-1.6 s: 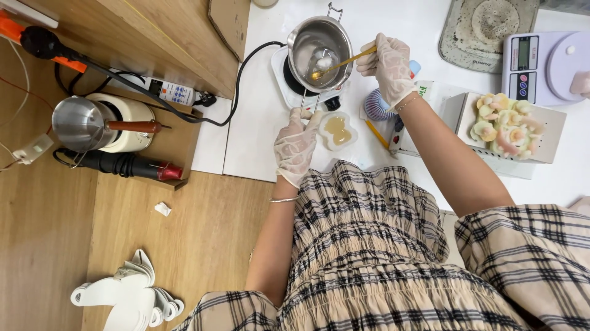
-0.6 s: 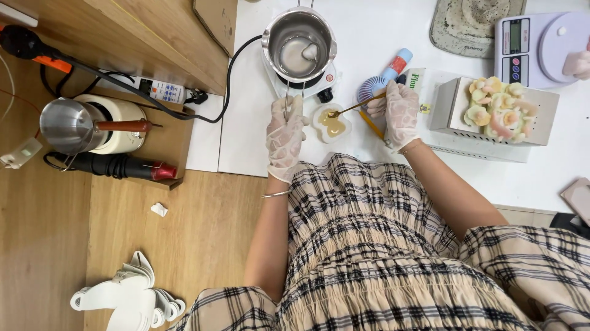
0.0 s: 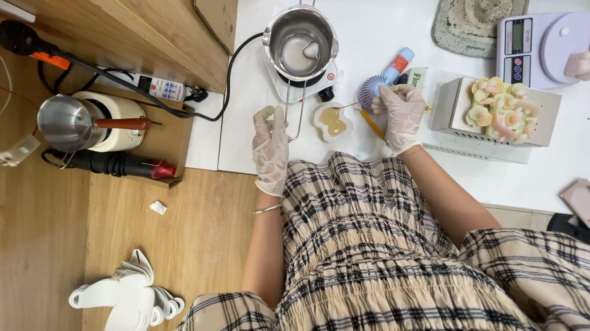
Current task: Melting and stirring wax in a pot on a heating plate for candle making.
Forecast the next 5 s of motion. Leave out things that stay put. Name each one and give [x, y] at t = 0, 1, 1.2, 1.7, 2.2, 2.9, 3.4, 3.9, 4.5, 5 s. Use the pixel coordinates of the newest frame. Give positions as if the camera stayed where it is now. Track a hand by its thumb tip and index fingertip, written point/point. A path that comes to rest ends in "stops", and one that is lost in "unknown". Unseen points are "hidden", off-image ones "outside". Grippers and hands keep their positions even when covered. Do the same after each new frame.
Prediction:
long gold spoon: [361, 102] [359, 117] [359, 119] [375, 85] [340, 47] [341, 54] [362, 100] [358, 108] [358, 108] [362, 117]
left hand: [280, 112]/[272, 109] [271, 124]/[273, 125] [270, 124]/[272, 125] [295, 108]/[280, 106] [308, 96]/[306, 107] [310, 100]/[305, 108] [303, 95]/[302, 101] [253, 106]/[257, 107] [241, 117]/[247, 120] [243, 120]/[249, 122]
right hand: [384, 86]/[389, 89] [369, 116]/[367, 115] [365, 117]/[364, 116] [424, 62]/[398, 78] [361, 26]/[351, 38] [373, 30]/[357, 45] [393, 76]/[379, 89] [379, 89]/[371, 99] [366, 102]/[365, 103] [365, 116]/[366, 114]

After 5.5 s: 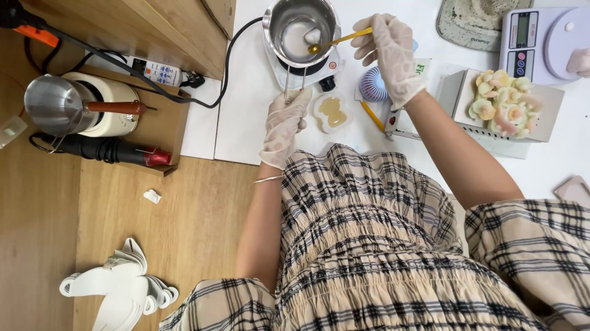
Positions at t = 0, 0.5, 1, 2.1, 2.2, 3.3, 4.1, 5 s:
steel melting pot with wire handle: [301, 31] [312, 29] [309, 31] [305, 32] [305, 32] [316, 35] [310, 33] [313, 29]
long gold spoon: [347, 39] [346, 37] [353, 45] [365, 113] [369, 109] [349, 38] [351, 24] [341, 40]
left hand: [308, 93]/[304, 97] [314, 93]/[311, 99] [311, 97]/[305, 101] [235, 105]/[248, 98] [256, 103]/[258, 101] [314, 95]/[301, 96] stops
right hand: [377, 15]/[360, 29] [377, 11]/[361, 27] [394, 18]/[374, 34] [377, 105]/[370, 110] [383, 102]/[378, 105] [384, 10]/[366, 26] outside/[373, 14] [378, 13]/[359, 29]

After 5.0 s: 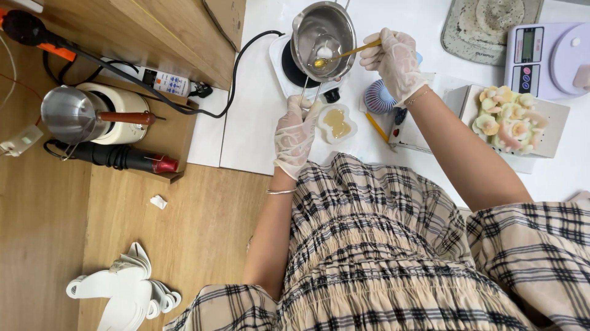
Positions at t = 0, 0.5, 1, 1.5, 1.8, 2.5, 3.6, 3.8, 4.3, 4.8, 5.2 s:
steel melting pot with wire handle: [323, 42] [317, 46] [316, 51] [315, 51] [318, 49] [328, 48] [314, 57] [315, 59] [316, 58] [318, 54] [322, 52]
long gold spoon: [350, 52] [370, 79] [367, 113] [366, 112] [382, 63] [355, 54] [374, 107] [376, 113] [370, 118] [380, 75] [353, 59]
left hand: [319, 106]/[307, 106] [315, 103]/[306, 108] [314, 104]/[304, 103] [312, 108]/[311, 108] [319, 110]/[315, 117] [322, 111]/[311, 117] stops
right hand: [387, 26]/[368, 42] [408, 49]/[391, 67] [384, 85]/[378, 98] [377, 102]/[372, 106] [433, 29]/[409, 50] [390, 24]/[373, 41] [403, 77]/[390, 94] [399, 84]/[389, 98] [381, 106]/[377, 111] [423, 44]/[403, 59] [385, 30]/[370, 45]

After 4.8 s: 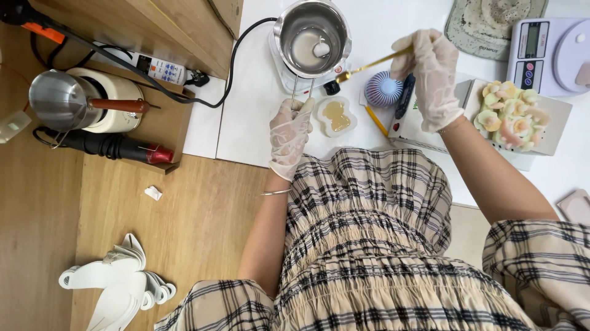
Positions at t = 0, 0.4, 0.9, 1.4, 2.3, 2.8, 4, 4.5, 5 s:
long gold spoon: [376, 63] [348, 46] [350, 49] [369, 95] [363, 111] [365, 108] [350, 48] [353, 49] [373, 97]
right hand: [420, 29]/[400, 46] [381, 16]/[366, 32] [391, 20]/[372, 36] [405, 64]/[388, 82] [379, 93]/[371, 102] [378, 93]/[373, 100] [382, 17]/[368, 33] [394, 21]/[375, 37] [404, 64]/[391, 82]

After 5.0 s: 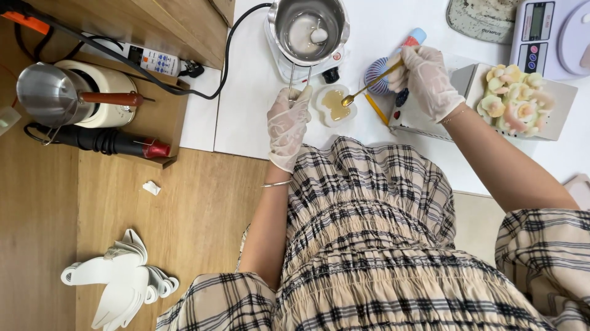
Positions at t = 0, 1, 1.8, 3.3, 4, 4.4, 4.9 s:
long gold spoon: [374, 81] [361, 95] [375, 52] [365, 59] [354, 84] [359, 80] [357, 34]
right hand: [406, 45]/[393, 64] [375, 95]/[368, 95] [417, 25]/[399, 37] [409, 27]/[390, 44] [383, 56]/[370, 71] [392, 47]/[378, 64] outside/[381, 17]

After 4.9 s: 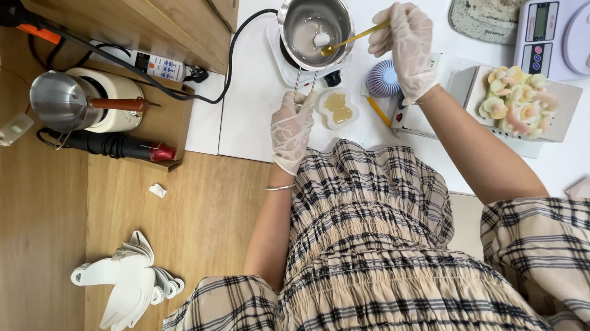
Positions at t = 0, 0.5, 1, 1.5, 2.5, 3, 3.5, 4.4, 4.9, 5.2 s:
long gold spoon: [357, 38] [346, 40] [366, 39] [366, 90] [368, 88] [369, 92] [358, 39] [378, 80] [370, 91] [368, 92]
right hand: [398, 4]/[380, 21] [383, 6]/[368, 24] [415, 9]/[393, 26] [401, 65]/[388, 78] [396, 69]/[386, 79] [403, 74]/[391, 83] [388, 19]/[373, 29] [423, 54]/[401, 70] [408, 70]/[395, 81] [398, 75]/[393, 83]

